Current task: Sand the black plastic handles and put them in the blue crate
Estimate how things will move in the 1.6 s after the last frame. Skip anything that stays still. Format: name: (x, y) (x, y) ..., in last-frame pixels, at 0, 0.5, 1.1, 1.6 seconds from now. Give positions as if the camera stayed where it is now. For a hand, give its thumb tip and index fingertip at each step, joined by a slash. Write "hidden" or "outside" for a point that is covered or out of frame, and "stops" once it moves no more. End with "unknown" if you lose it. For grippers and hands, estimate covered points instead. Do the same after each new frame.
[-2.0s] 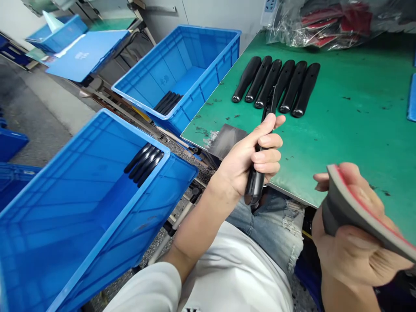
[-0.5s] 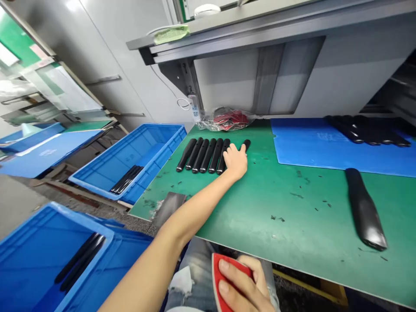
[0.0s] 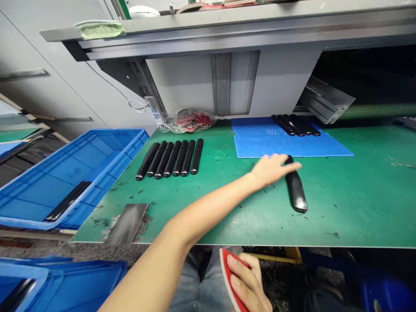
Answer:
red and grey sanding pad: (234, 277) (316, 274) (183, 193) (182, 228)
black plastic handle: (294, 184) (179, 212) (110, 293) (88, 276)
left hand: (280, 167)/(292, 166) (225, 185)/(225, 172) (138, 244)/(157, 252) (137, 222)/(150, 209)
right hand: (232, 301)/(233, 273) (298, 296)/(299, 257) (188, 208)/(181, 197) (194, 218)/(176, 216)

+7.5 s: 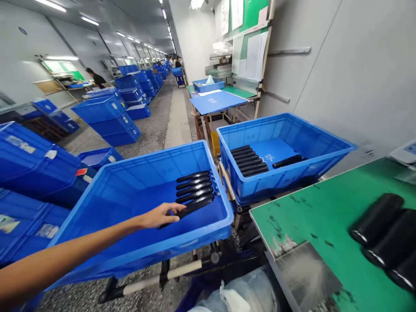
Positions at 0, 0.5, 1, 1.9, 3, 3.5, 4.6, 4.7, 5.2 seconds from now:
black plastic handle: (188, 209) (203, 210) (201, 214) (197, 221) (197, 221) hidden hidden hidden hidden
black plastic handle: (376, 218) (376, 218) (397, 223) outside outside (401, 262) outside stops
black plastic handle: (393, 238) (393, 238) (393, 238) outside (313, 229) (385, 213) (359, 213) stops
black plastic handle: (406, 269) (406, 269) (406, 269) (406, 269) (406, 269) (406, 269) (331, 262) (283, 254) (305, 195)
left hand: (180, 218)/(188, 207) (197, 201)/(201, 193) (399, 230)/(387, 211) outside (289, 218)/(317, 227) (384, 216)/(373, 200) (311, 263)/(349, 261) (275, 254)/(301, 257) (303, 211)/(322, 195)

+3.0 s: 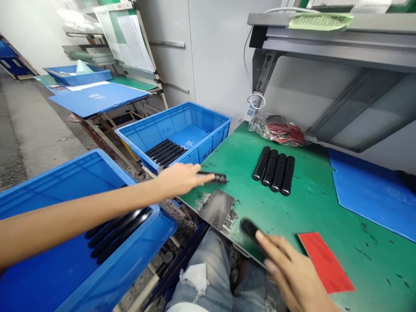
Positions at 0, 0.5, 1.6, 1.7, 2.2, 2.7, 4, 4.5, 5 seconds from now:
black plastic handle: (287, 175) (287, 175) (331, 186) (331, 192) (246, 203) (215, 270) (257, 174) stops
black plastic handle: (255, 236) (245, 170) (242, 166) stops
black plastic handle: (209, 178) (242, 150) (233, 156) stops
black plastic handle: (261, 163) (261, 163) (220, 191) (203, 207) (194, 158) (206, 140) (246, 169) stops
black plastic handle: (270, 167) (270, 167) (270, 167) (270, 167) (270, 167) (270, 167) (294, 137) (209, 192) (192, 173)
black plastic handle: (279, 172) (279, 172) (279, 172) (279, 172) (279, 172) (279, 172) (292, 176) (256, 198) (246, 203)
left hand: (198, 180)/(214, 176) (244, 152)/(240, 146) (210, 198)/(226, 184) (197, 210)/(212, 200) (198, 169)/(207, 154) (212, 142)/(213, 140) (291, 149)/(291, 142) (196, 196)/(216, 194) (180, 180)/(196, 164)
right hand: (271, 264)/(255, 239) (242, 152)/(246, 152) (328, 184)/(327, 187) (327, 192)/(320, 189) (254, 224)/(245, 205) (238, 267)/(224, 254) (292, 179)/(300, 180) (266, 216)/(259, 193) (259, 220)/(237, 204)

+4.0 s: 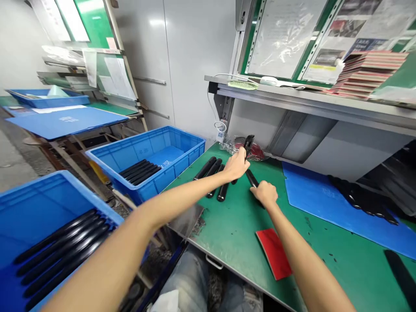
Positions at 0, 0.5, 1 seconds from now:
black plastic handle: (244, 152) (181, 202) (162, 182)
black plastic handle: (255, 185) (219, 201) (215, 210)
left hand: (246, 161)/(247, 156) (169, 208)/(188, 204) (152, 189)/(168, 175)
right hand: (255, 187)/(261, 187) (227, 215)/(222, 197) (226, 224)/(206, 211)

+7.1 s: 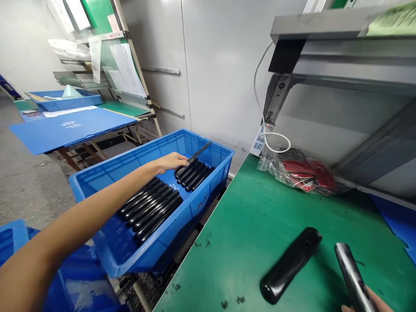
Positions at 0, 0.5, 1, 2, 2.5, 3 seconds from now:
black plastic handle: (291, 264) (291, 264) (291, 264) (181, 155) hidden hidden
black plastic handle: (194, 157) (188, 161) (183, 165) hidden hidden hidden

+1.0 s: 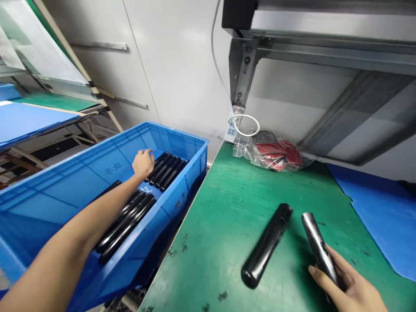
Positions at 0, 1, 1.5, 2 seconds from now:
black plastic handle: (267, 245) (149, 153) hidden hidden

